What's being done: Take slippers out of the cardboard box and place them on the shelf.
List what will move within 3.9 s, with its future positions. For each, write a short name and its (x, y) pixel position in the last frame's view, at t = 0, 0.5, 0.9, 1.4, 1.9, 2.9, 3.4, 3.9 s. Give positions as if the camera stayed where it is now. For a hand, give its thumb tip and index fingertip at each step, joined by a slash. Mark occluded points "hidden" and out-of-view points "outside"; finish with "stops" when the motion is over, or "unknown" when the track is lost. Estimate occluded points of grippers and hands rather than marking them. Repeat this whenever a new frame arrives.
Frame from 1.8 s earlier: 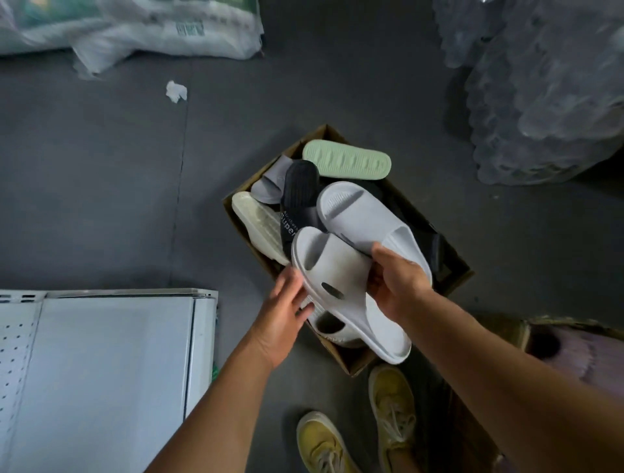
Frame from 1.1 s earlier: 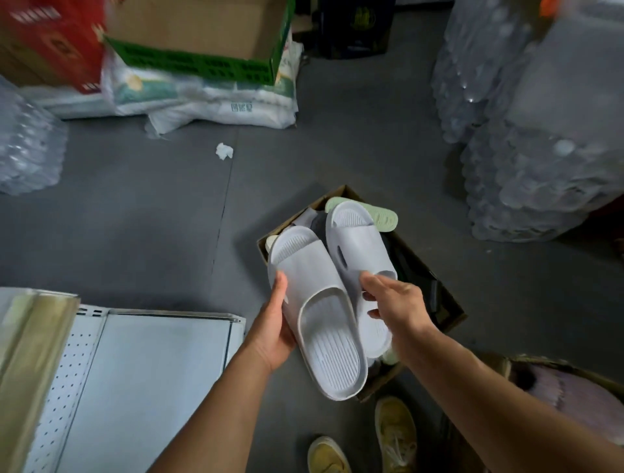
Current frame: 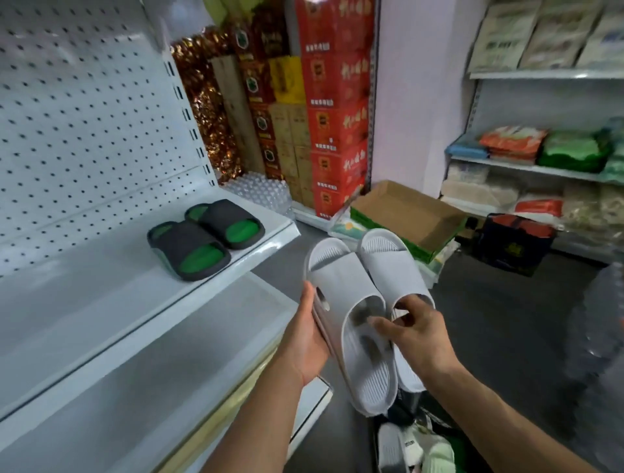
light gray slipper: (351, 320) (237, 330) outside outside outside outside outside hidden
light gray slipper: (398, 288) (243, 253) (93, 409) (30, 357) (54, 318) (47, 314) (47, 314) hidden
left hand: (309, 281)/(342, 286) (113, 298)/(172, 289) outside outside outside outside (216, 327)/(227, 324) (394, 330)/(398, 329)
right hand: (370, 320)/(386, 320) (251, 291)/(271, 298) (59, 346)/(30, 362) outside outside (87, 303)/(61, 293) (288, 325)/(265, 321) (471, 353)/(456, 345)

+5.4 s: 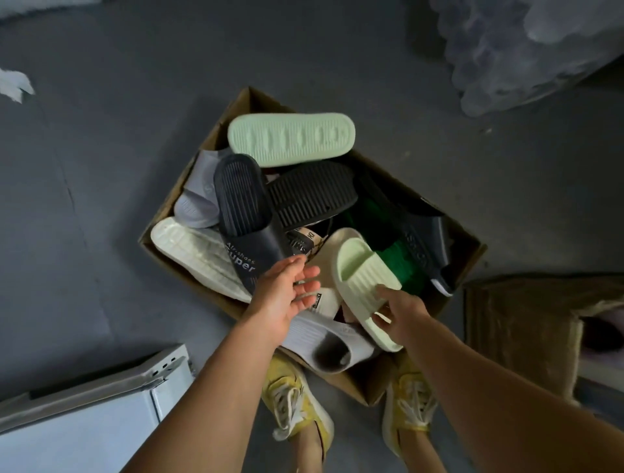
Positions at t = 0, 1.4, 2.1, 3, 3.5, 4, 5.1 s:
mint green slipper: (371, 291) (215, 179) (197, 178) (230, 213) (179, 187) outside hidden
mint green slipper: (292, 138) (279, 131) (289, 153) (300, 190) (301, 129) hidden hidden
left hand: (304, 260)/(309, 258) (218, 225)/(217, 213) (205, 225)/(201, 210) (230, 262)/(225, 245) (183, 252)/(162, 222) outside unknown
right hand: (371, 287)/(376, 289) (310, 123)/(339, 130) (363, 207)/(356, 192) (321, 200)/(317, 206) (344, 166)/(338, 161) unknown

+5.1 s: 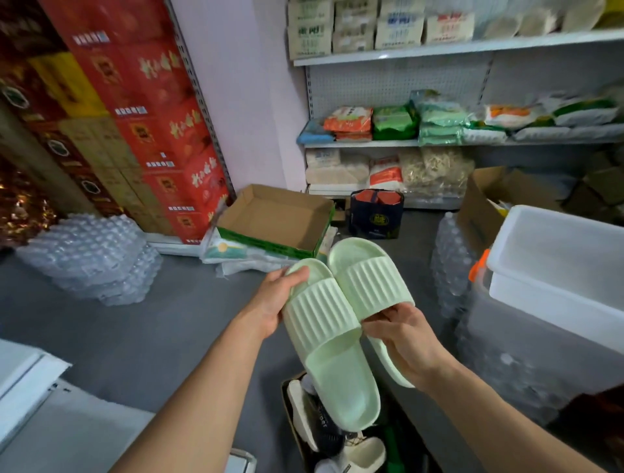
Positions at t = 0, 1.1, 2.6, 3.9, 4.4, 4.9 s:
mint green slipper: (330, 341) outside hidden hidden hidden hidden
mint green slipper: (376, 297) outside hidden hidden hidden hidden
left hand: (310, 272)/(309, 272) outside unknown
right hand: (364, 334)/(357, 303) outside unknown

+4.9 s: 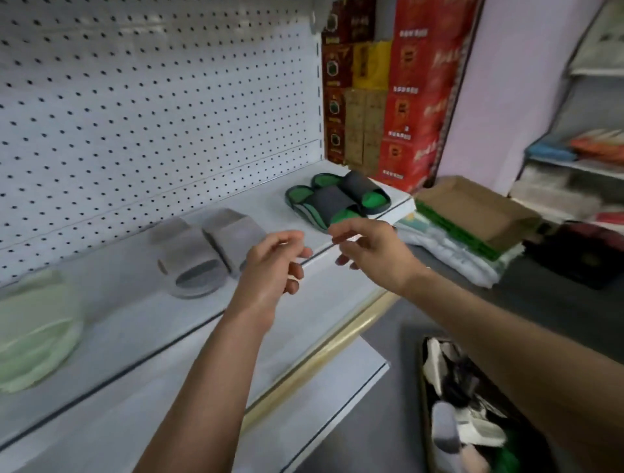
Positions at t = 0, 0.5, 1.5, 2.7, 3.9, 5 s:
black slipper with Super lettering: (460, 382) (460, 382) (460, 382) (466, 375) (482, 395) (511, 371)
black slipper with Super lettering: hidden outside outside outside outside (529, 416)
left hand: (300, 241)/(305, 237) (497, 282)/(506, 279) (454, 365)/(458, 365) (462, 379)/(460, 381) (478, 395)/(475, 395) (502, 365)/(501, 365)
right hand: (346, 243)/(330, 234) (563, 300)/(552, 294) (508, 420)/(501, 417) (519, 412)/(516, 419) (533, 457)/(542, 450) (544, 385)/(545, 366)

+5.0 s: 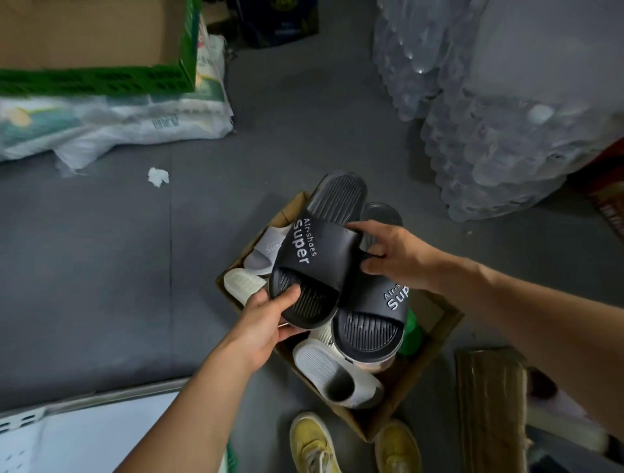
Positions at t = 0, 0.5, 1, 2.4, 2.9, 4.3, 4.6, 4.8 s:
black slipper with Super lettering: (318, 250) (328, 200) (318, 227) hidden hidden outside outside outside
black slipper with Super lettering: (375, 291) (323, 304) (227, 379) hidden hidden outside outside outside
left hand: (300, 290)/(300, 284) (142, 260)/(214, 248) (98, 398)/(174, 332) unknown
right hand: (366, 267)/(344, 229) (339, 225)/(335, 227) (293, 299)/(295, 292) unknown

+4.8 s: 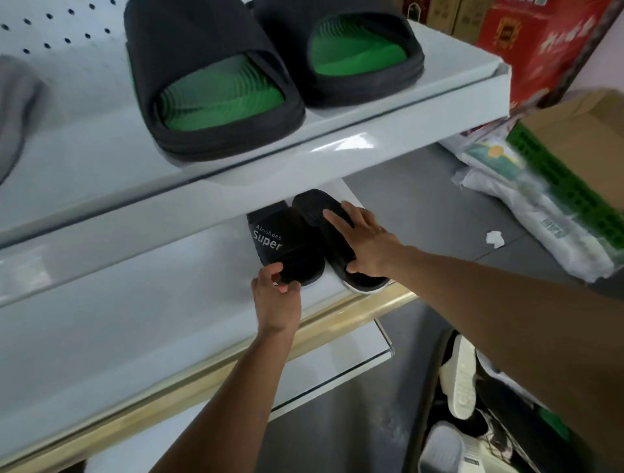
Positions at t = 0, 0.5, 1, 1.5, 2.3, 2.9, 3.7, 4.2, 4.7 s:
cream slipper with black label: (483, 458) (483, 458) (483, 458) (483, 458) (484, 467) (504, 454) (424, 366) (427, 368) (480, 410)
cream slipper with black label: (459, 375) (459, 375) (459, 375) (459, 375) (459, 375) (459, 375) (462, 373) (473, 409) outside
left hand: (295, 283)/(283, 263) (372, 273)/(375, 266) (534, 360)/(542, 358) (510, 405)/(514, 405) (464, 414)/(466, 414) (488, 461)/(492, 445) (424, 369)/(422, 364) (428, 370)/(428, 365) (480, 407)/(480, 401)
right hand: (350, 269)/(328, 207) (400, 286)/(398, 237) (583, 382)/(574, 383) outside outside/(481, 461) (505, 459)/(501, 464) (453, 404)/(473, 402) (501, 422)/(504, 423) (580, 459)/(580, 461)

